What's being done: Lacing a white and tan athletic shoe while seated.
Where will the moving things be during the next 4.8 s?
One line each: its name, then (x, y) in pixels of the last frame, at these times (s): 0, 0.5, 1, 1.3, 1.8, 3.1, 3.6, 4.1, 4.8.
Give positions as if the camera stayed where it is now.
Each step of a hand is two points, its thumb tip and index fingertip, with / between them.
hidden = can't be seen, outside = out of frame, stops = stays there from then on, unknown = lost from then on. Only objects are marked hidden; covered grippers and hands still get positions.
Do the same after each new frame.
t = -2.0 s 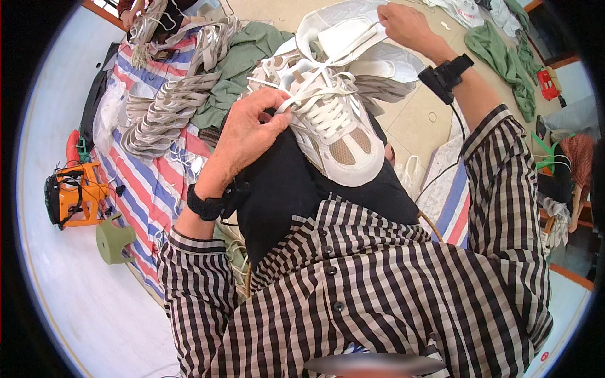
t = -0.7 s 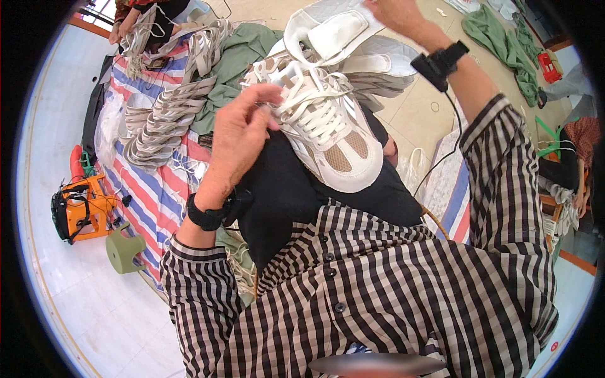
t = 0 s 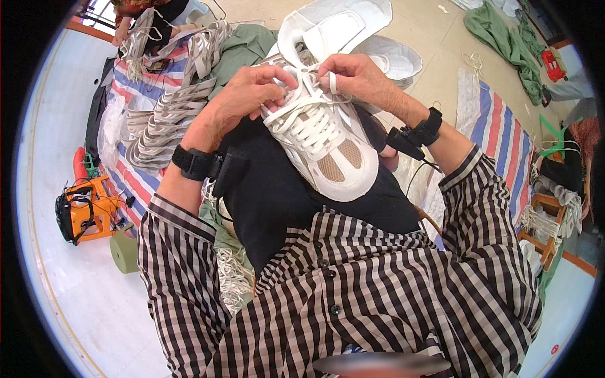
left hand: (284, 90)/(291, 90) (296, 89)/(296, 89) (294, 90)/(296, 93) (297, 86)/(297, 89) (298, 97)/(295, 100) (296, 79)/(299, 81) (302, 92)/(302, 93) (272, 94)/(269, 89) (187, 195)/(188, 195)
right hand: (324, 82)/(319, 81) (329, 81)/(324, 80) (315, 81)/(317, 82) (314, 88)/(311, 85) (313, 85)/(311, 82) (311, 89)/(307, 83) (312, 87)/(314, 90) (323, 57)/(313, 73) (318, 89)/(318, 88)

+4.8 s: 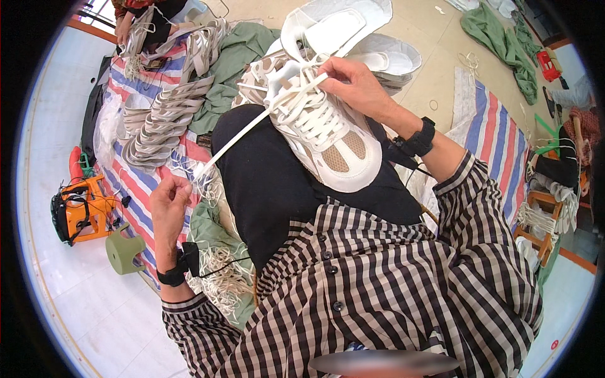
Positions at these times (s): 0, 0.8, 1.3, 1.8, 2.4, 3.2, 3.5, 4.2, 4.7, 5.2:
white and tan laced shoe upper: (329, 134) (320, 131) (315, 134) (287, 123) (302, 166) (360, 77) (360, 75) (355, 55) (352, 44) (383, 86)
white shoelace: (301, 99) (295, 101) (295, 101) (266, 93) (281, 137) (338, 60) (344, 60) (330, 42) (343, 54) (356, 68)
tied bundle of white and tan shoe uppers: (364, 52) (364, 52) (364, 52) (328, 28) (330, 67) (316, 141) (325, 145) (325, 126) (310, 125) (327, 119)
left hand: (187, 189)/(187, 189) (219, 66)/(222, 53) (277, 39)/(272, 39) (274, 51)/(287, 45) (266, 80)/(277, 58) (293, 90)/(289, 63) (293, 99)/(292, 72) (294, 81)/(297, 51) (298, 85)/(290, 57) (321, 135)/(326, 86)
right hand: (321, 83)/(321, 82) (351, 126)/(341, 98) (350, 123)/(338, 102) (328, 107)/(321, 93) (345, 156)/(335, 142) (389, 52)/(381, 61) (388, 44)/(384, 55) (402, 8)/(393, 20) (388, 54)/(403, 60) (399, 187)/(374, 169)

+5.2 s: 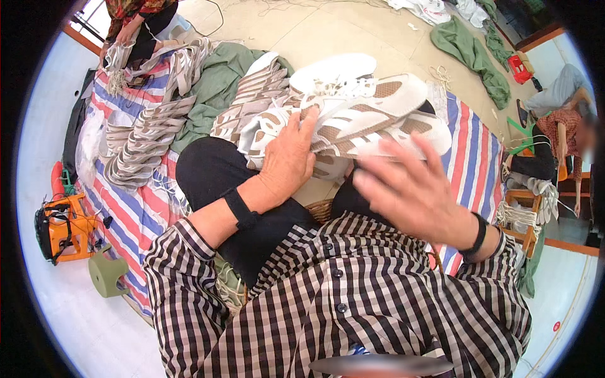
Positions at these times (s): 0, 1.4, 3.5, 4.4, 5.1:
tied bundle of white and tan shoe uppers: (317, 137) (310, 119) (344, 129) (328, 126) (237, 114)
left hand: (307, 153)/(312, 107) (263, 119)/(264, 115) (307, 193)/(308, 176) (278, 156)/(278, 153) (145, 121)/(153, 117)
right hand: (385, 195)/(363, 180) (392, 31)/(393, 30) (412, 73)/(406, 69) (412, 55)/(407, 48) unknown

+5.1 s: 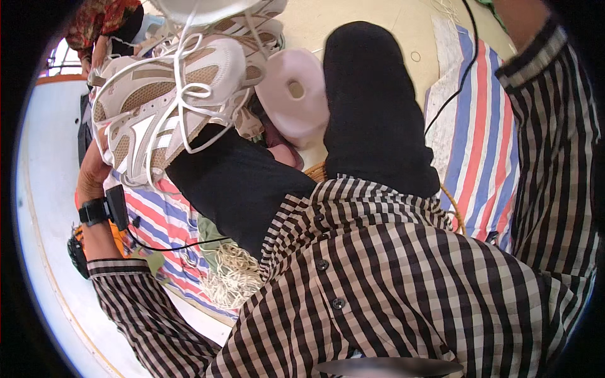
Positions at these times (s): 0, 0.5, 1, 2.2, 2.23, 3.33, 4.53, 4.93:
tied bundle of white and tan shoe uppers: (180, 94) (192, 107) (210, 85) (210, 68) (214, 63) (248, 12) (232, 31) (232, 28)
left hand: (113, 138)/(122, 128) (140, 128)/(151, 125) (165, 132)/(172, 119) (148, 78)/(149, 65) (146, 70)/(147, 60) (264, 74)/(242, 20) (213, 68)/(222, 59) (207, 69)/(208, 63)

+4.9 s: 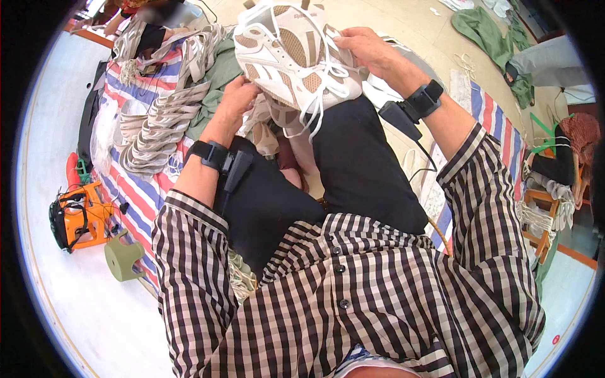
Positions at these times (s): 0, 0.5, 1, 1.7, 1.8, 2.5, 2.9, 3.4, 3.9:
tied bundle of white and tan shoe uppers: (295, 59) (302, 120) (304, 146) (293, 142) (292, 140) (299, 144) (303, 147) (298, 150) (306, 133)
left hand: (261, 87)/(260, 80) (220, 80)/(229, 73) (287, 58)/(300, 29) (280, 86)/(284, 80) (273, 90)/(274, 83) (238, 114)/(242, 108) (292, 106)/(308, 96) (299, 118)/(282, 128) (269, 146)/(255, 145)
right hand: (331, 40)/(329, 43) (315, 84)/(297, 77) (312, 106)/(301, 92) (317, 91)/(323, 98) (321, 89)/(319, 95) (336, 93)/(336, 97) (338, 93)/(340, 102) (322, 92)/(324, 96) (325, 78)/(324, 79)

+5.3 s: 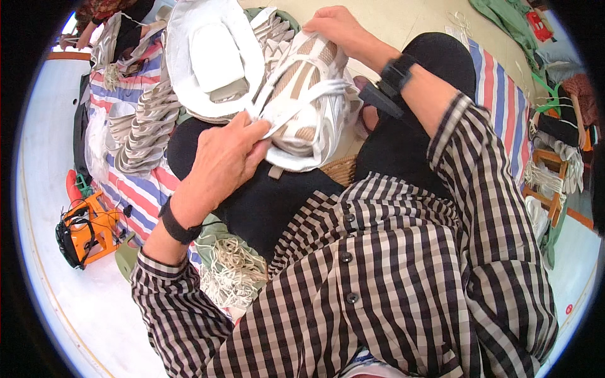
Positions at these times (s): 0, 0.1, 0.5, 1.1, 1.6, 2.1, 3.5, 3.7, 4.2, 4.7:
tied bundle of white and tan shoe uppers: (298, 94) (297, 97) (308, 94) (310, 110) (314, 108) (322, 103) (172, 104) (168, 103) (175, 106) (176, 116)
left hand: (262, 144)/(264, 131) (261, 151)/(260, 140) (269, 149)/(278, 135) (271, 163)/(286, 140) (299, 160)/(284, 140) (305, 144)/(290, 120) (98, 139)/(108, 111) (99, 138)/(105, 117) (139, 148)/(142, 129) (131, 170)/(138, 145)
right hand: (304, 30)/(310, 35) (313, 31)/(317, 34) (324, 32)/(327, 33) (289, 81)/(292, 74) (294, 79)/(306, 70) (310, 81)/(324, 77) (184, 146)/(194, 75) (189, 164)/(186, 91) (240, 190)/(219, 119) (282, 24)/outside

